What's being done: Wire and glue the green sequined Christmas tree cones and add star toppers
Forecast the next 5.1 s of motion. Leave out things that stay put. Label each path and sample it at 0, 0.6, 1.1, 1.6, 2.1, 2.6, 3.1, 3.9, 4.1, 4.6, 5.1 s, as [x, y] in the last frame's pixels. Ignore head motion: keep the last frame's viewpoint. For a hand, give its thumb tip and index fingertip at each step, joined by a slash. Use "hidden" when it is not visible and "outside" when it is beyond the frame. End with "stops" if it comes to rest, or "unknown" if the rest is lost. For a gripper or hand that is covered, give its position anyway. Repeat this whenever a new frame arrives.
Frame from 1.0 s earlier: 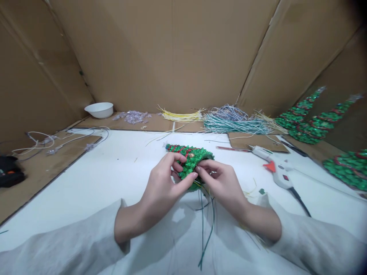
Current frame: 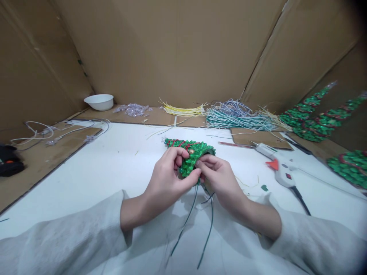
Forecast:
green sequined Christmas tree cone with wires: [193, 155] [192, 156] [193, 159] [191, 165] [193, 165] [187, 158] [178, 152] [182, 148] stops
white hot glue gun with orange trigger: [279, 161] [279, 161] [279, 161] [284, 161] [284, 161] [311, 145] [267, 162] [195, 189] [192, 188] stops
left hand: [195, 169]/[188, 160] [186, 163]/[183, 160] [185, 157]/[180, 157] [187, 159]/[178, 158] [187, 159]/[181, 154] [174, 150]/[170, 148] [162, 143]/[165, 141] [164, 139]/[170, 146] [165, 139]/[170, 146] [162, 139]/[171, 144] [165, 139]/[171, 147]
right hand: [193, 162]/[195, 166] [191, 168]/[187, 170] [213, 183]/[206, 177] [281, 165]/[295, 173] [282, 165]/[291, 180] [298, 158]/[297, 159] unknown

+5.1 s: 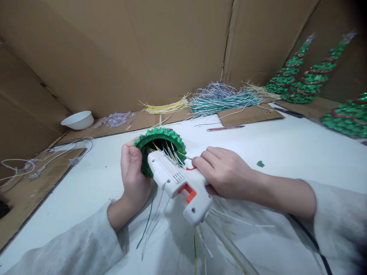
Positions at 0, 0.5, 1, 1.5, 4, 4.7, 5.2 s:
green sequined Christmas tree cone with wires: [159, 147] [160, 148] [160, 148] [160, 148] [164, 158] stops
white hot glue gun with orange trigger: [182, 184] [183, 186] [183, 187] [183, 188] [296, 120] [293, 128] [297, 128]
left hand: [134, 143]/[147, 149] [135, 143]/[147, 147] [133, 144]/[145, 145] [133, 145]/[145, 147] [148, 152]/[146, 147] stops
right hand: [193, 180]/[197, 170] [199, 176]/[199, 171] [199, 176]/[198, 171] [199, 177]/[197, 171] [277, 124]/[285, 134] [282, 128]/[298, 143] [291, 125]/[308, 141]

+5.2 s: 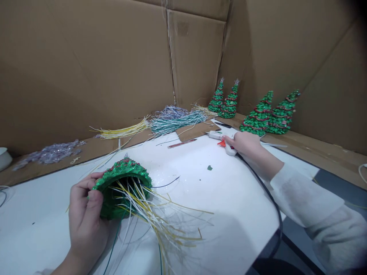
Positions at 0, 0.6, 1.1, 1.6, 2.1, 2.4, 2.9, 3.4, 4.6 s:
flat reddish metal stick tool: [182, 143] [182, 143] [176, 147] [177, 145] [136, 189] [129, 185] [121, 189] [117, 192] hidden
left hand: [101, 188]/[100, 183] [99, 189]/[102, 187] [90, 191]/[100, 182] [91, 191]/[101, 182] [94, 191]/[102, 184] [94, 191]/[103, 183] [91, 191]/[103, 184] [93, 189]/[105, 188] [89, 192]/[108, 185]
right hand: [223, 136]/[235, 144] [190, 152]/[192, 151] [179, 147]/[180, 148] [183, 143]/[181, 143] [154, 189]/[147, 189] [152, 188]/[143, 192] [143, 189]/[136, 196] [138, 189]/[135, 197] [127, 212]/[122, 200]

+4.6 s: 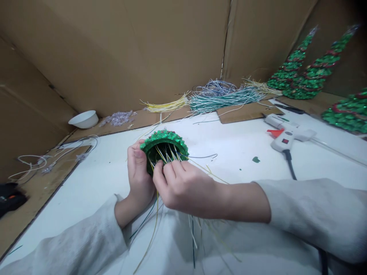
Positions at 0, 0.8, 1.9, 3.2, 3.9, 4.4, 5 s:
flat reddish metal stick tool: hidden [159, 157] [158, 157] hidden [181, 134] [181, 124] [175, 132]
left hand: [137, 147]/[150, 147] [137, 146]/[150, 153] [141, 147]/[155, 154] [136, 146]/[147, 144] [138, 147]/[147, 145] [163, 152]/[155, 148] [163, 156]/[160, 147]
right hand: [164, 174]/[160, 163] [182, 163]/[174, 171] [177, 160]/[172, 168] unknown

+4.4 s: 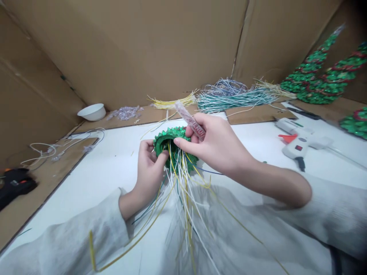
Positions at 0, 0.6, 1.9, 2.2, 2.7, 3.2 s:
flat reddish metal stick tool: [192, 122] [186, 129] [184, 131] [184, 131] [185, 138] [187, 136]
left hand: [169, 149]/[161, 145] [168, 153]/[167, 144] [173, 159]/[169, 149] [174, 157]/[168, 148] [173, 152]/[168, 149] [173, 154]/[168, 148]
right hand: [178, 140]/[190, 139] [177, 148]/[188, 146] [177, 149]/[186, 146] [176, 148]/[186, 146] [176, 152]/[189, 149] [177, 149]/[189, 147]

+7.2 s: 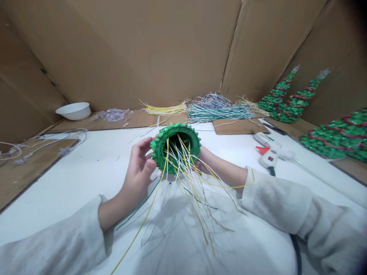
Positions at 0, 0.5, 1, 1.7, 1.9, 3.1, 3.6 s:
green sequined Christmas tree cone with wires: [176, 147] [177, 141] [177, 132] [175, 133] [174, 132] [175, 139] [184, 142]
left hand: [152, 158]/[154, 139] [151, 156]/[158, 146] [156, 150]/[166, 154] [157, 146]/[165, 151] [156, 146]/[164, 151] [158, 148]/[165, 156] [168, 161]/[174, 156]

